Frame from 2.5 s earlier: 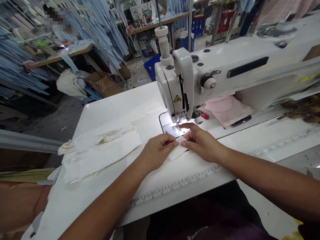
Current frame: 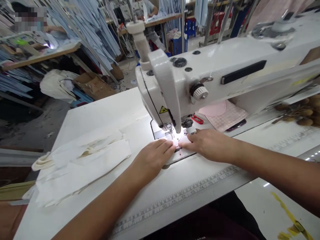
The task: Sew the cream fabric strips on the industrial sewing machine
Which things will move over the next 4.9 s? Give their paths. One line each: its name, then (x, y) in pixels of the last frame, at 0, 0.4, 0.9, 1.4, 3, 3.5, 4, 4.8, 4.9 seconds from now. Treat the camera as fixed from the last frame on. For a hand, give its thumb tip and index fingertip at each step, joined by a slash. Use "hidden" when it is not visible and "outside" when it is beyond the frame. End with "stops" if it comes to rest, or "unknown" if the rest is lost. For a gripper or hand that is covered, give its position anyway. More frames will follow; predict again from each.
cream fabric strip: (175, 144) (176, 142) (170, 136) (167, 137) hidden hidden hidden hidden hidden
cream fabric strip: hidden hidden hidden hidden (153, 203) (147, 203) (96, 203) (174, 155) (175, 155)
left hand: (171, 152)/(179, 148) (171, 151)/(179, 147) (164, 140)/(173, 141) (161, 136)/(168, 139) outside outside unknown
right hand: (195, 144)/(181, 147) (193, 143)/(183, 145) (188, 139)/(178, 141) (182, 140)/(179, 139) (223, 157)/(227, 159) (226, 157)/(230, 153) (177, 152)/(178, 156) (178, 156)/(172, 142) (179, 156)/(171, 142)

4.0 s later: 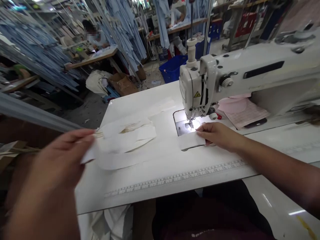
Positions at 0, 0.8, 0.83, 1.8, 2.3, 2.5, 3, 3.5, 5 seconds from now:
cream fabric strip: (138, 157) (194, 137) (195, 137) (179, 142) (193, 140) (192, 140) (193, 138) (190, 141) (186, 132)
right hand: (197, 134)/(197, 138) (197, 138)/(192, 127) (198, 137)/(192, 127) (199, 136)/(192, 124) (199, 134)/(194, 122) (199, 133)/(197, 124) (201, 131)/(205, 132) (199, 133)/(195, 122) (196, 136)/(192, 131)

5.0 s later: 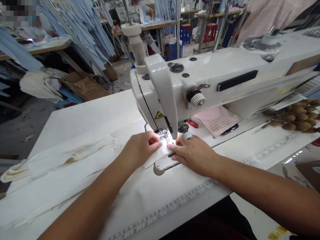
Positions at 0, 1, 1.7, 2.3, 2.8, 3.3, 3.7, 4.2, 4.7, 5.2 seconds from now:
cream fabric strip: (160, 153) (168, 149) (160, 144) (156, 141) hidden hidden hidden hidden hidden hidden
white ribbed thread tension knob: (198, 99) (198, 99) (198, 99) (198, 99) (198, 99) (198, 99) (190, 96) (192, 97) stops
left hand: (159, 143)/(157, 147) (161, 156)/(168, 158) (155, 142)/(162, 143) (153, 140)/(152, 146) unknown
right hand: (172, 156)/(168, 149) (177, 158)/(170, 154) (174, 151)/(170, 147) (176, 149)/(173, 150) (181, 150)/(176, 150) (229, 141)/(214, 137) (219, 112)/(200, 92) (203, 116)/(200, 105) (205, 111)/(196, 106) (198, 117)/(201, 93)

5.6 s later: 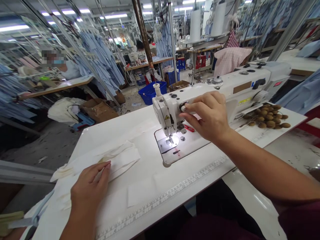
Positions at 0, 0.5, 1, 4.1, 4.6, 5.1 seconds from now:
cream fabric strip: hidden hidden hidden (121, 197) (174, 157) (173, 158)
left hand: (108, 165)/(110, 163) (108, 165)/(109, 163) (106, 186)/(106, 183) (58, 187)/(44, 186) (171, 150)/(171, 144) (172, 158)/(171, 159)
right hand: (181, 113)/(188, 111) (187, 116)/(185, 108) (211, 142)/(208, 139) (175, 153)/(173, 149) (174, 154)/(171, 147) (176, 153)/(168, 145)

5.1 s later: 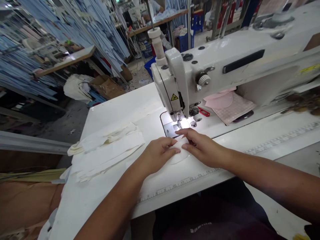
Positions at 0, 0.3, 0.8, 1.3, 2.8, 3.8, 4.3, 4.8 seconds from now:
cream fabric strip: (179, 149) (179, 149) (178, 151) (178, 152) (178, 151) (179, 143) (177, 133) (177, 134)
left hand: (178, 149)/(177, 149) (179, 147)/(172, 155) (180, 154)/(173, 155) (180, 146)/(171, 156) (176, 140)/(176, 145) (180, 134)/(176, 138) (176, 126)/(175, 131) (175, 126)/(174, 131)
right hand: (184, 144)/(174, 133) (182, 152)/(174, 133) (184, 147)/(174, 133) (184, 146)/(176, 130) (186, 142)/(182, 127) (191, 143)/(188, 144) (186, 139)/(183, 134) (185, 137)/(183, 134)

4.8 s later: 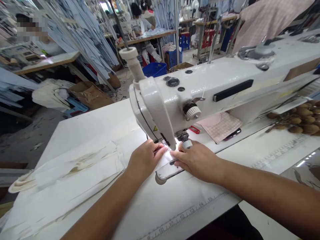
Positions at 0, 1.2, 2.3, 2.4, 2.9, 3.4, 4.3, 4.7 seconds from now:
cream fabric strip: (166, 157) (172, 154) (172, 155) (173, 155) (172, 155) (169, 151) (163, 149) (158, 152)
left hand: (164, 148)/(163, 152) (168, 160)/(169, 163) (170, 160)/(170, 164) (170, 161)/(170, 164) (168, 163)/(173, 163) (167, 160)/(171, 158) (160, 150)/(158, 157) (151, 154)/(154, 159)
right hand: (174, 162)/(173, 156) (179, 161)/(174, 160) (181, 160)/(177, 164) (180, 160)/(176, 162) (179, 163)/(175, 162) (177, 161)/(172, 157) (175, 159)/(171, 154) (177, 158)/(174, 158)

